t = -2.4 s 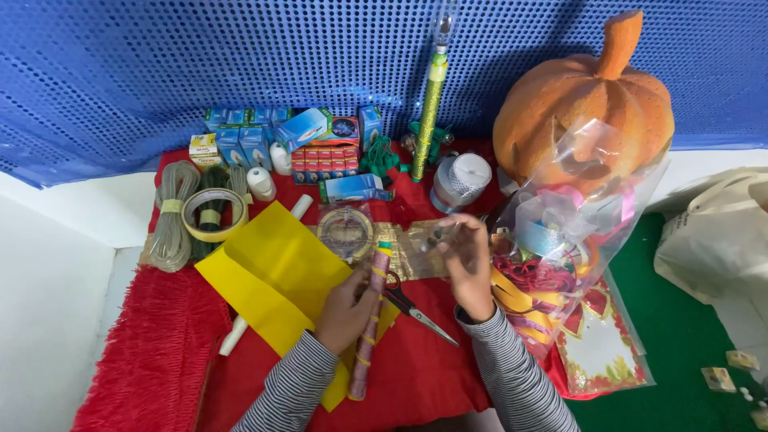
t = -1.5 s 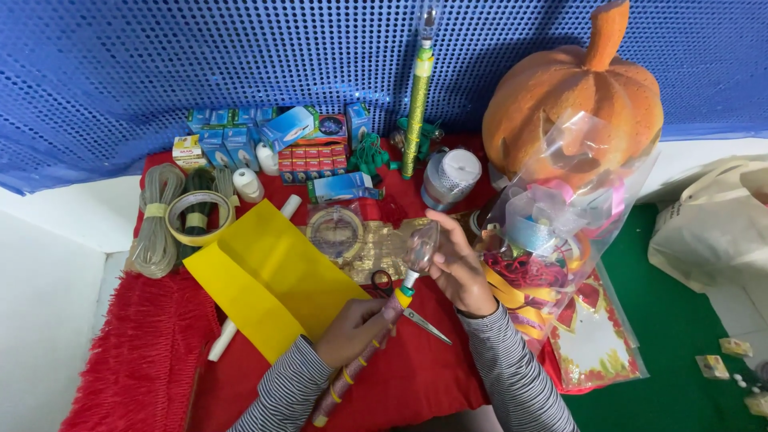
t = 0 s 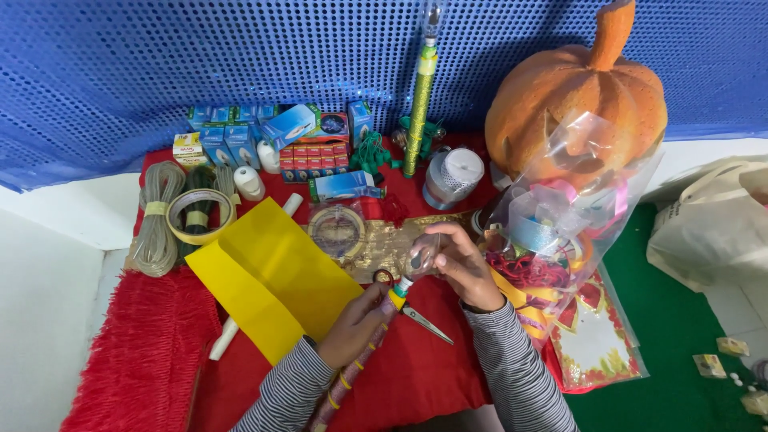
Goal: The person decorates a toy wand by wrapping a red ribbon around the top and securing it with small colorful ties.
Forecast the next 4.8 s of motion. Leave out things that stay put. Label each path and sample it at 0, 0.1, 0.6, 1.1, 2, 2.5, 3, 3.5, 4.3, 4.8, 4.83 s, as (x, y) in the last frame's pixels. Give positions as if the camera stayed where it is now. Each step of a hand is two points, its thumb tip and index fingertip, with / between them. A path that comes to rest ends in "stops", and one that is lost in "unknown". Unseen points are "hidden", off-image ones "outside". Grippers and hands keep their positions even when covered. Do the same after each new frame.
pink stick with yellow spiral ribbon: (356, 362) (356, 362) (362, 364) (359, 366) (355, 367) (355, 371) (352, 370) (352, 371) (350, 373) (345, 376) (344, 376)
clear candle-shaped light bulb: (419, 258) (419, 258) (415, 255) (419, 255) (421, 260) (422, 264) (425, 265) (423, 267) (415, 272) (407, 281) (408, 280)
left hand: (393, 302)/(403, 302) (389, 302)/(405, 295) (393, 298)/(416, 294) (391, 300)/(405, 288) (394, 298)/(411, 303) (398, 305)/(400, 323) stops
right hand: (438, 257)/(426, 232) (437, 256)/(425, 232) (431, 251)/(420, 228) (429, 252)/(422, 233) (436, 259)/(418, 243) (429, 262)/(416, 248) (413, 255)/(418, 261) (425, 252)/(410, 267) (426, 239)/(401, 267) (411, 254)/(393, 266) (411, 255)/(394, 267)

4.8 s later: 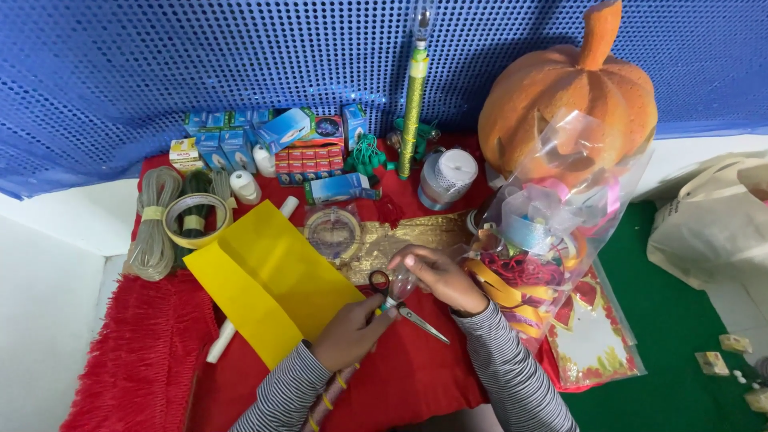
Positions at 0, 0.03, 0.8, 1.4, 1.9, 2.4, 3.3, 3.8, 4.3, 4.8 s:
left hand: (398, 310)/(394, 326) (397, 309)/(395, 325) (372, 293)/(391, 317) (390, 308)/(401, 330) (390, 305)/(400, 327) (387, 303)/(397, 326) (387, 301)/(397, 335) (390, 299)/(396, 333) (380, 290)/(388, 322) (386, 297)/(393, 330)
right hand: (405, 256)/(388, 269) (404, 257)/(389, 270) (411, 264)/(389, 259) (403, 273)/(413, 283) (403, 267)/(401, 273) (414, 277)/(397, 272) (416, 280)/(407, 272) (405, 265)/(413, 280) (408, 278)/(394, 259) (404, 285)/(399, 267)

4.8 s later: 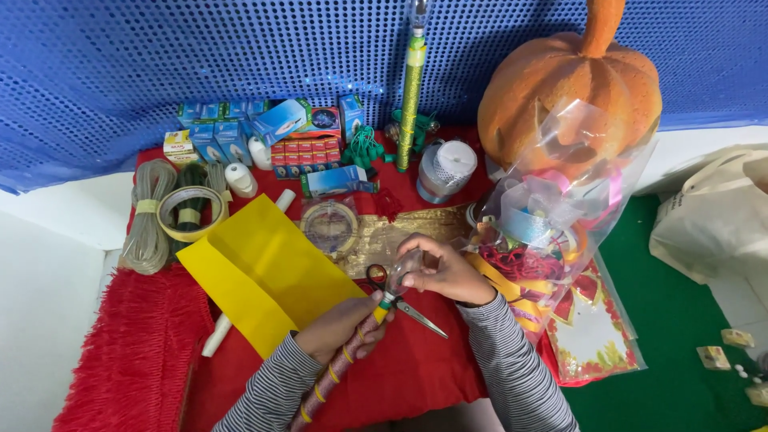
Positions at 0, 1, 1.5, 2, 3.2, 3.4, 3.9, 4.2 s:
right hand: (401, 279)/(397, 260) (402, 270)/(388, 256) (396, 264)/(401, 283) (403, 258)/(384, 261) (397, 276)/(411, 279) (395, 275)/(412, 279) (393, 266)/(415, 276) (405, 268)/(385, 258)

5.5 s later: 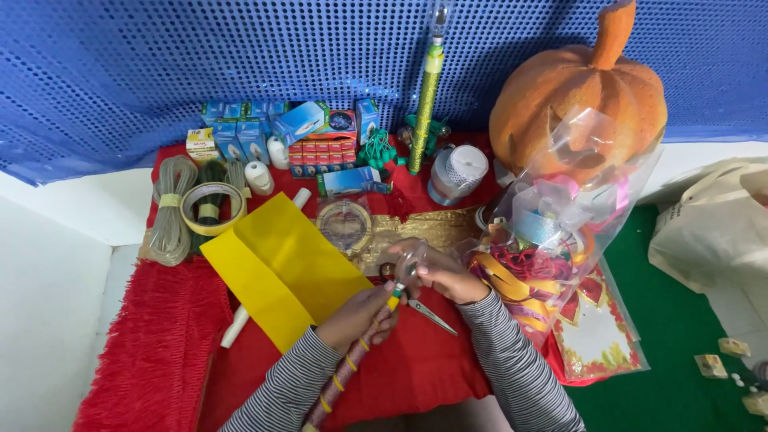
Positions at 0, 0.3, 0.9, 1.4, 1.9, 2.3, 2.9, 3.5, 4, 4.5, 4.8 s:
left hand: (396, 280)/(408, 308) (393, 280)/(396, 307) (396, 284)/(399, 309) (393, 282)/(393, 307) (400, 289)/(399, 313) (400, 291)/(409, 317) (399, 287)/(413, 314) (402, 303)/(408, 323) (398, 298)/(405, 317) (393, 288)/(403, 312) (395, 283)/(404, 313)
right hand: (417, 269)/(389, 253) (418, 267)/(397, 245) (428, 261)/(402, 251) (422, 266)/(406, 224) (427, 274)/(416, 247) (429, 274)/(416, 253) (423, 271)/(414, 251) (415, 271)/(419, 261) (408, 259)/(403, 262) (426, 266)/(400, 255) (422, 270)/(409, 260)

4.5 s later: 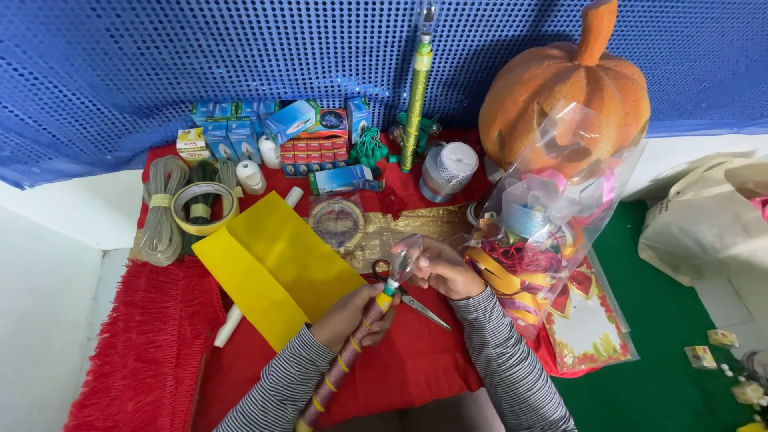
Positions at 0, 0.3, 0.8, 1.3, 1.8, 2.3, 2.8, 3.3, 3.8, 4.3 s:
left hand: (386, 283)/(397, 307) (388, 279)/(397, 309) (391, 280)/(396, 313) (393, 280)/(406, 312) (395, 281)/(396, 316) (395, 281)/(399, 317) (396, 281)/(398, 318) (397, 281)/(399, 317) (395, 281)/(404, 314) (394, 287)/(399, 281)
right hand: (419, 262)/(393, 251) (414, 266)/(401, 256) (412, 267)/(405, 263) (409, 265)/(408, 262) (405, 262)/(404, 264) (403, 265)/(411, 276) (403, 264)/(411, 276) (408, 269)/(410, 270) (412, 263)/(399, 280) (400, 258)/(395, 273)

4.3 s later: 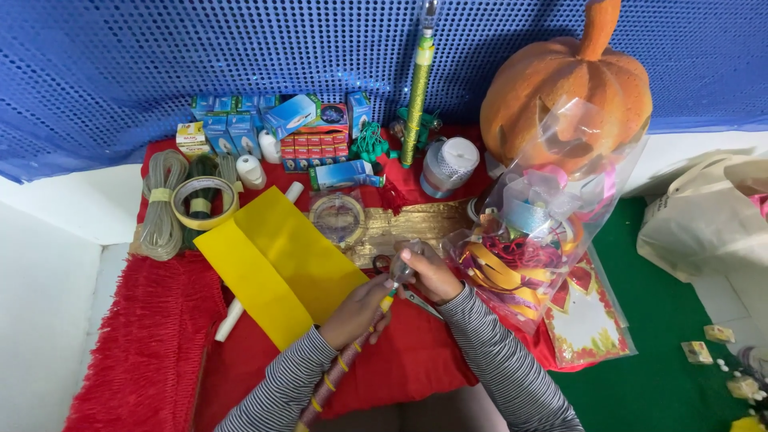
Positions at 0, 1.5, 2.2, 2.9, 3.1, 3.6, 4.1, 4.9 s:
left hand: (395, 282)/(399, 277) (386, 291)/(405, 288) (386, 271)/(403, 305) (392, 274)/(405, 315) (392, 275)/(403, 312) (391, 278)/(413, 311) (388, 270)/(405, 313) (393, 279)/(412, 315)
right hand: (401, 253)/(395, 269) (416, 250)/(397, 279) (420, 252)/(404, 226) (420, 255)/(415, 250) (418, 256)/(413, 251) (404, 251)/(410, 259) (404, 264)/(388, 248) (393, 268)/(403, 266)

